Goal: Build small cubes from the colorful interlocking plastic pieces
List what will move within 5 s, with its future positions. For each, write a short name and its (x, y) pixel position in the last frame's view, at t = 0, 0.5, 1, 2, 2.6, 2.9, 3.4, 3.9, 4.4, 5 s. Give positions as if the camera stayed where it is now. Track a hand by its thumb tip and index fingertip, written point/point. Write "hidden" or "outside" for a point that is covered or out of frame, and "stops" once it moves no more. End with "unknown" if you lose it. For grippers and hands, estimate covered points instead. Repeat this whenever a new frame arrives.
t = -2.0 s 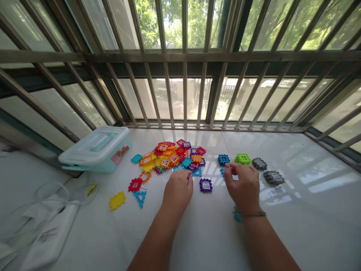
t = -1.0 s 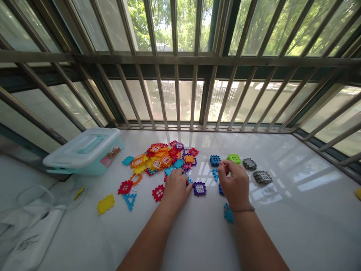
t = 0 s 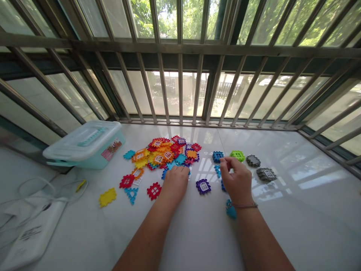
light blue triangular piece: (191, 176) (193, 174) (197, 171) (201, 169) (221, 169) (221, 169) stops
left hand: (185, 175)/(189, 173) (189, 172)/(191, 170) (194, 170)/(190, 171) (198, 171)/(193, 166) (193, 170)/(192, 168) (195, 173)/(195, 172) (198, 177)/(200, 176) (199, 178)/(201, 177) stops
right hand: (223, 161)/(221, 161) (215, 163)/(213, 165) (202, 173)/(200, 165) (200, 180)/(205, 160) (219, 171)/(226, 161) (219, 173)/(225, 161) (219, 175)/(223, 160) (219, 175)/(222, 159) (217, 174)/(221, 168) (218, 174)/(220, 169)

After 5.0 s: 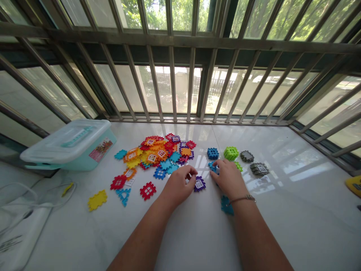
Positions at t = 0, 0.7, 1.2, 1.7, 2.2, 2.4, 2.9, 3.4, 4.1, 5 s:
right hand: (213, 171)/(215, 166) (213, 170)/(218, 164) (214, 170)/(218, 164) (212, 168)/(218, 165) (212, 168)/(217, 166) (212, 168)/(216, 166) (214, 167)/(217, 165) (225, 161)/(222, 157) (221, 166)/(216, 160) (219, 165)/(214, 163)

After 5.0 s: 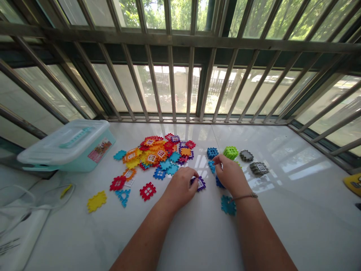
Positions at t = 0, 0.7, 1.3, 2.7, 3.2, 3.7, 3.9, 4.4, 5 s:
purple square window pieces: (199, 184) (199, 184) (199, 184) (198, 184) (197, 184) (197, 179) stops
left hand: (196, 180)/(199, 179) (197, 180)/(199, 180) (200, 181)/(199, 179) (196, 190)/(201, 177) (196, 191)/(198, 177) (196, 185)/(198, 172) (196, 184)/(197, 172) stops
right hand: (219, 165)/(214, 162) (217, 167)/(213, 160) (217, 166)/(214, 157) (208, 168)/(202, 163) (207, 167)/(202, 163) (204, 172)/(199, 173) (202, 174)/(199, 176) (205, 175)/(201, 173) (201, 179)/(198, 178)

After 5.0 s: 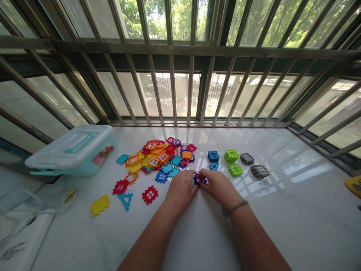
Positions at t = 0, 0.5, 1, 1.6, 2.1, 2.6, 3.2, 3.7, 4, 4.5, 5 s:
purple square window pieces: (200, 180) (200, 179) (201, 180) (201, 180) (201, 181) (200, 181) (201, 181) (202, 178) (202, 176) (203, 173) (203, 171)
right hand: (202, 182)/(200, 181) (203, 183)/(201, 183) (203, 186)/(200, 183) (204, 187)/(202, 177) (204, 187)/(202, 178) (204, 188)/(201, 178) (204, 187)/(203, 179) (204, 183)/(204, 176) stops

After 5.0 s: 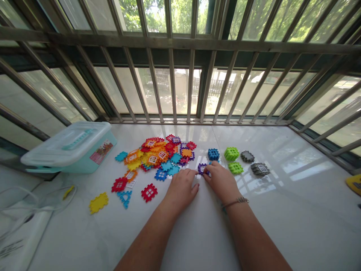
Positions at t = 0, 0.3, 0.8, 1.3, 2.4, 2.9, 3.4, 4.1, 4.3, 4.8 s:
teal solid square piece: (224, 209) (224, 209) (224, 209) (224, 209) (224, 209) (224, 209) (224, 209) (224, 209) (224, 209) (232, 206)
teal solid square piece: (176, 158) (176, 158) (176, 158) (176, 158) (178, 161) (182, 170) (192, 174) (189, 175) (189, 175) (186, 174)
left hand: (196, 184)/(198, 175) (196, 185)/(198, 176) (196, 185)/(198, 176) (189, 176)/(190, 168) (185, 173)/(182, 162) (182, 173)/(180, 168) (194, 180)/(193, 169) (189, 180)/(190, 173) (190, 180)/(191, 172) (220, 211)/(229, 205)
right hand: (205, 174)/(206, 174) (206, 173)/(206, 173) (206, 171)/(206, 172) (206, 172)/(206, 169) (206, 169)/(207, 168) (235, 151)/(234, 158) (230, 153)/(231, 162) (228, 154)/(228, 163) stops

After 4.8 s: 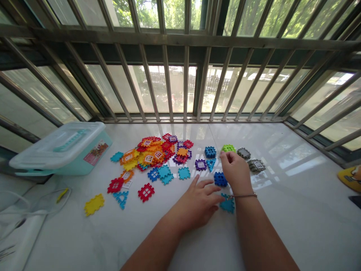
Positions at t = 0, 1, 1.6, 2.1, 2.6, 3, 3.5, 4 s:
teal solid square piece: (227, 203) (207, 185) (207, 184) (206, 182) stops
teal solid square piece: (184, 173) (184, 173) (184, 173) (184, 173) (185, 174) (191, 177) (193, 173) (194, 174)
stack of dark blue square pieces: (221, 179) (218, 175) (219, 175) (219, 175) hidden hidden hidden (227, 175)
left hand: (217, 208)/(226, 202) (201, 191)/(206, 193) (200, 188)/(206, 191) (202, 188)/(203, 186) (186, 180)/(186, 167) (188, 182)/(195, 172) (192, 173)/(190, 166) (196, 173)/(189, 166)
right hand: (222, 152)/(223, 162) (213, 176)/(221, 169) (218, 177)/(220, 171) (216, 176)/(220, 170) (211, 164)/(212, 163) (201, 171)/(201, 168) (197, 174)/(194, 166) (192, 181)/(189, 167)

